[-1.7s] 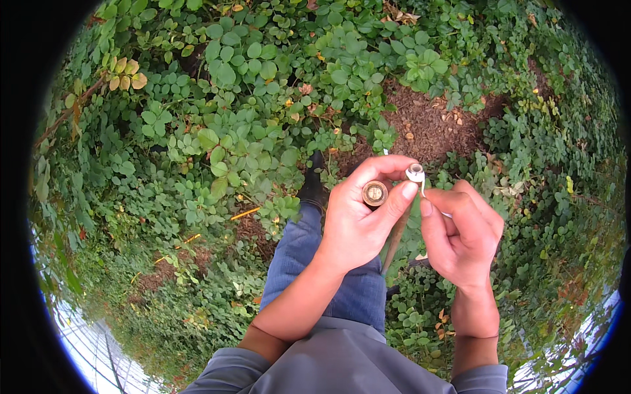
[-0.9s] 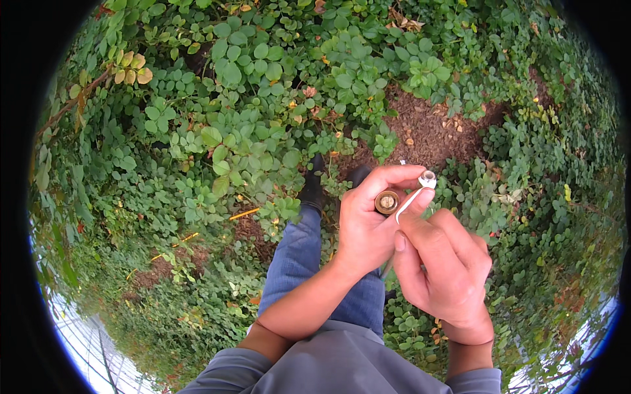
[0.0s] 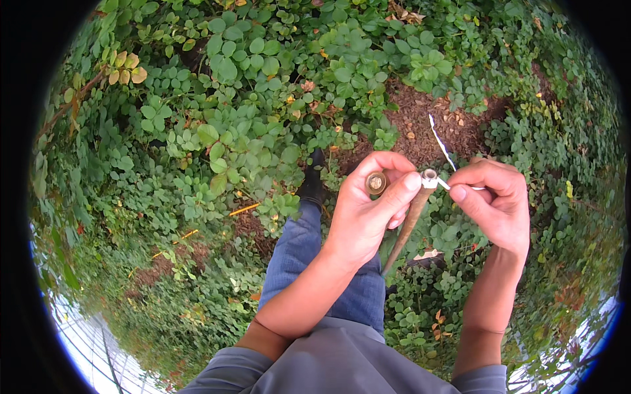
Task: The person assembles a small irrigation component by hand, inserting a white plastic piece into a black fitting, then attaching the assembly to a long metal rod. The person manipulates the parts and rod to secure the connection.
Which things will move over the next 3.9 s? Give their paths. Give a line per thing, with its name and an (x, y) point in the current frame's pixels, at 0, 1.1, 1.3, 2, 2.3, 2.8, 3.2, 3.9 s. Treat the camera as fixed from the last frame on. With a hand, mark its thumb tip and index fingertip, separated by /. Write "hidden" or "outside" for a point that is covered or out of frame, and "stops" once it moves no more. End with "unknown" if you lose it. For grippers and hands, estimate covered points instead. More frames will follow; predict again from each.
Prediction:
black twin-head spray nozzle fitting: (376, 184) (399, 140) (393, 142) (410, 129) (402, 126) (415, 131) (417, 102) (407, 112)
long metal spray rod: (409, 222) (409, 186) (408, 195) (402, 192) (398, 179) (400, 176) (395, 174) (394, 173)
white plastic tape strip: (449, 165) (425, 187) (424, 182) (411, 179) (411, 191) (411, 186) (406, 187) (404, 189)
left hand: (410, 177)/(409, 168) (400, 120)/(381, 75) (400, 117)/(374, 75) (429, 133)/(385, 61) (422, 140)/(392, 61) (432, 152)/(395, 56) (451, 146)/(413, 62) (444, 107)/(417, 78)
right hand: (454, 190)/(451, 185) (403, 189)/(408, 170) (415, 184)/(413, 185) (410, 189)/(413, 195) (398, 186)/(408, 190) (399, 184)/(409, 187) (394, 183)/(406, 183) (390, 184)/(402, 185)

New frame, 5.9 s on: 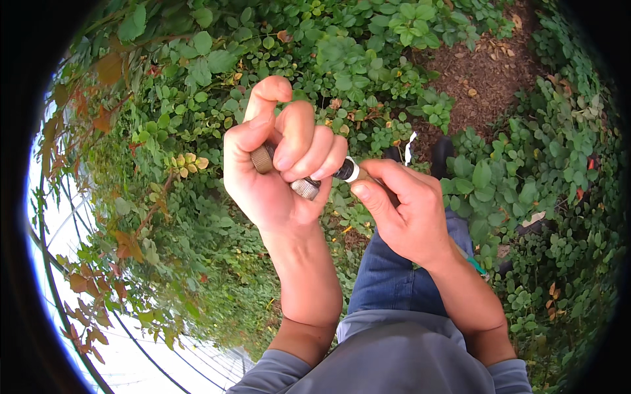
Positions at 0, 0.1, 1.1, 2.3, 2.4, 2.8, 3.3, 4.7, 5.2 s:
black twin-head spray nozzle fitting: (301, 179) (300, 180) (339, 171) (313, 147) (302, 142) (323, 150) (305, 146) (272, 135) (308, 137)
long metal spray rod: (368, 178) (367, 178) (363, 181) (359, 170) (354, 173) (442, 237) (450, 240) (350, 181) (360, 170)
white plastic tape strip: (409, 148) (409, 148) (410, 146) (410, 148) (408, 147) (410, 150) (411, 148) (391, 152) (392, 145)
left hand: (251, 113)/(273, 85) (253, 115)/(274, 88) (237, 85)/(255, 132) (223, 84)/(274, 101) (224, 92)/(275, 106) (223, 89)/(270, 108) (250, 109)/(260, 90) (231, 85)/(267, 98) (243, 74)/(287, 79)
right hand: (355, 183)/(360, 169) (354, 185)/(359, 172) (352, 189)/(360, 175) (346, 179)/(349, 167) (345, 187)/(346, 182) (346, 178)/(359, 167) (353, 169)/(360, 151) (340, 189)/(342, 170) (343, 177)/(348, 161)

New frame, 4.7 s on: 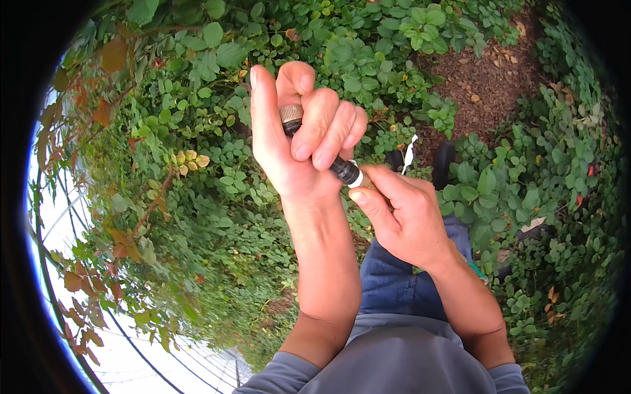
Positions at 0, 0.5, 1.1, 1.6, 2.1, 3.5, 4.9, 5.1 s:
black twin-head spray nozzle fitting: (296, 130) (332, 135) (313, 162) (298, 131) (296, 129) (305, 127) (325, 102) (328, 102)
long metal spray rod: (368, 183) (378, 172) (379, 170) (379, 172) (374, 179) (374, 166) (386, 155) (403, 170)
white plastic tape strip: (409, 155) (412, 148) (409, 146) (409, 142) (405, 147) (411, 139) (433, 99) (408, 99)
left hand: (252, 75)/(295, 90) (266, 65)/(313, 73) (263, 78)/(289, 138) (221, 85)/(291, 110) (251, 68)/(285, 115) (214, 99)/(296, 107) (338, 72)/(340, 97) (342, 73)/(344, 95)
right hand: (357, 191)/(359, 171) (361, 178)/(366, 162) (364, 179)/(368, 164) (366, 177)/(369, 163) (356, 189)/(365, 174) (357, 175)/(369, 163) (459, 72)/(442, 122) (428, 62)/(427, 120)

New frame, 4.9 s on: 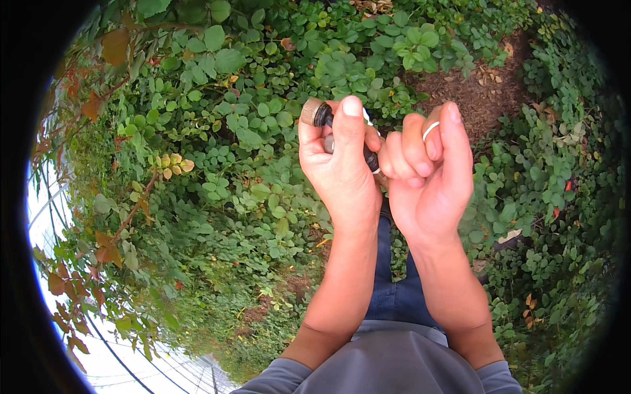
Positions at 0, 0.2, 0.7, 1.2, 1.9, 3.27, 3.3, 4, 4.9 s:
black twin-head spray nozzle fitting: (327, 123) (328, 122) (357, 117) (377, 114) (377, 112) (400, 145) (400, 146) (384, 157) (383, 170)
long metal spray rod: (383, 178) (396, 191) (420, 215) (425, 207) (418, 193) (420, 229) (420, 229) (410, 224) (410, 223)
white plastic tape strip: (430, 129) (407, 128) (408, 204) (440, 192) (383, 227) (347, 90) (365, 81) (501, 123) (411, 314)
left hand: (344, 96)/(341, 119) (343, 94)/(343, 116) (364, 103)/(374, 112) (395, 145)/(373, 100) (362, 115)/(372, 110) (419, 166)/(402, 137) (416, 166)/(401, 137) (396, 169)/(388, 150) (405, 180)/(385, 166)
right hand: (455, 106)/(436, 151) (429, 95)/(422, 148) (517, 145)/(504, 207) (573, 185)/(547, 246) (334, 330)/(378, 328) (348, 56)/(394, 63) (370, 49)/(415, 57) (500, 67)/(524, 71) (450, 363)/(407, 341)

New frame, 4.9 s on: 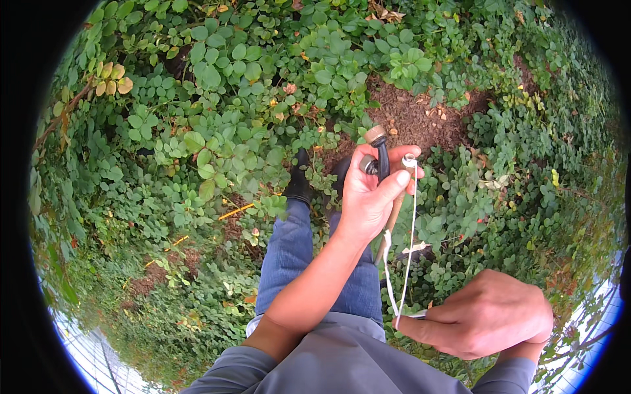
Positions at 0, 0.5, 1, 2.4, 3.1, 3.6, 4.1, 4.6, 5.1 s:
black twin-head spray nozzle fitting: (382, 156) (384, 160) (383, 157) (372, 160) (391, 158) (389, 158) (377, 149) (341, 149) (327, 134)
long metal spray rod: (394, 211) (401, 203) (396, 215) (389, 211) (408, 205) (406, 207) (397, 210) stops
white plastic tape strip: (402, 295) (317, 223) (392, 115) (476, 193) (366, 254) (326, 207) (333, 207) (302, 200) (285, 177)
left hand: (402, 172)/(384, 153) (408, 170)/(390, 153) (404, 170)/(396, 149) (390, 170)/(373, 161) (411, 168)/(394, 158) (404, 168)/(404, 148) (394, 160)/(386, 150) (364, 154)/(351, 147) (347, 137)/(333, 131)
right hand: (444, 335)/(406, 320) (298, 294)/(302, 280) (420, 123)/(432, 139) (519, 221)/(520, 226) (336, 328)/(350, 317) (288, 280)/(291, 264) (423, 168)/(428, 143) (407, 175)/(406, 159) (401, 177)/(403, 152)

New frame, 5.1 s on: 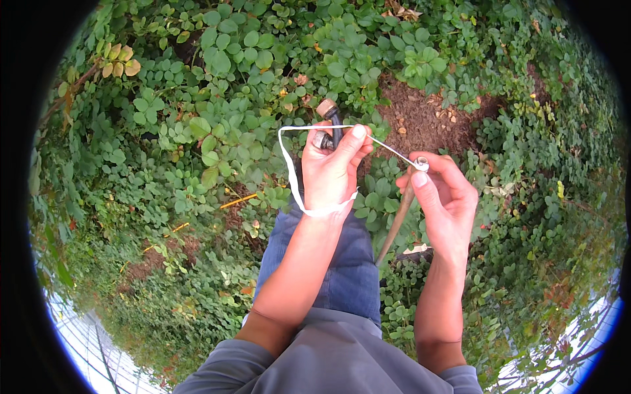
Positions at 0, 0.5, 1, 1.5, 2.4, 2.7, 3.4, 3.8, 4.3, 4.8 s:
black twin-head spray nozzle fitting: (335, 126) (400, 132) (382, 126) (351, 117) (400, 128) (398, 127) (410, 138) (426, 132) (409, 129) (409, 126)
long metal spray rod: (401, 211) (400, 215) (412, 209) (411, 235) (389, 174) (387, 172) (391, 171) stops
white plastic tape strip: (290, 167) (351, 160) (352, 171) (433, 128) (407, 156) (407, 151) (410, 152) (415, 148) (414, 151) (422, 149)
left hand: (357, 130)/(342, 123) (415, 142)/(409, 136) (276, 187)/(263, 182) (354, 134)/(350, 103) (413, 145)/(405, 124) (411, 121)/(406, 127) (408, 119)/(407, 102) (433, 142)/(431, 120) (393, 119)/(409, 112) (405, 106)/(421, 100)
right hand: (410, 175)/(413, 149) (421, 185)/(409, 166) (428, 176)/(435, 172) (405, 179)/(424, 180) (376, 176)/(395, 176) (375, 176)/(392, 175) (378, 177)/(395, 175) (379, 175)/(397, 175) (385, 175)/(404, 174) (386, 175)/(400, 161)

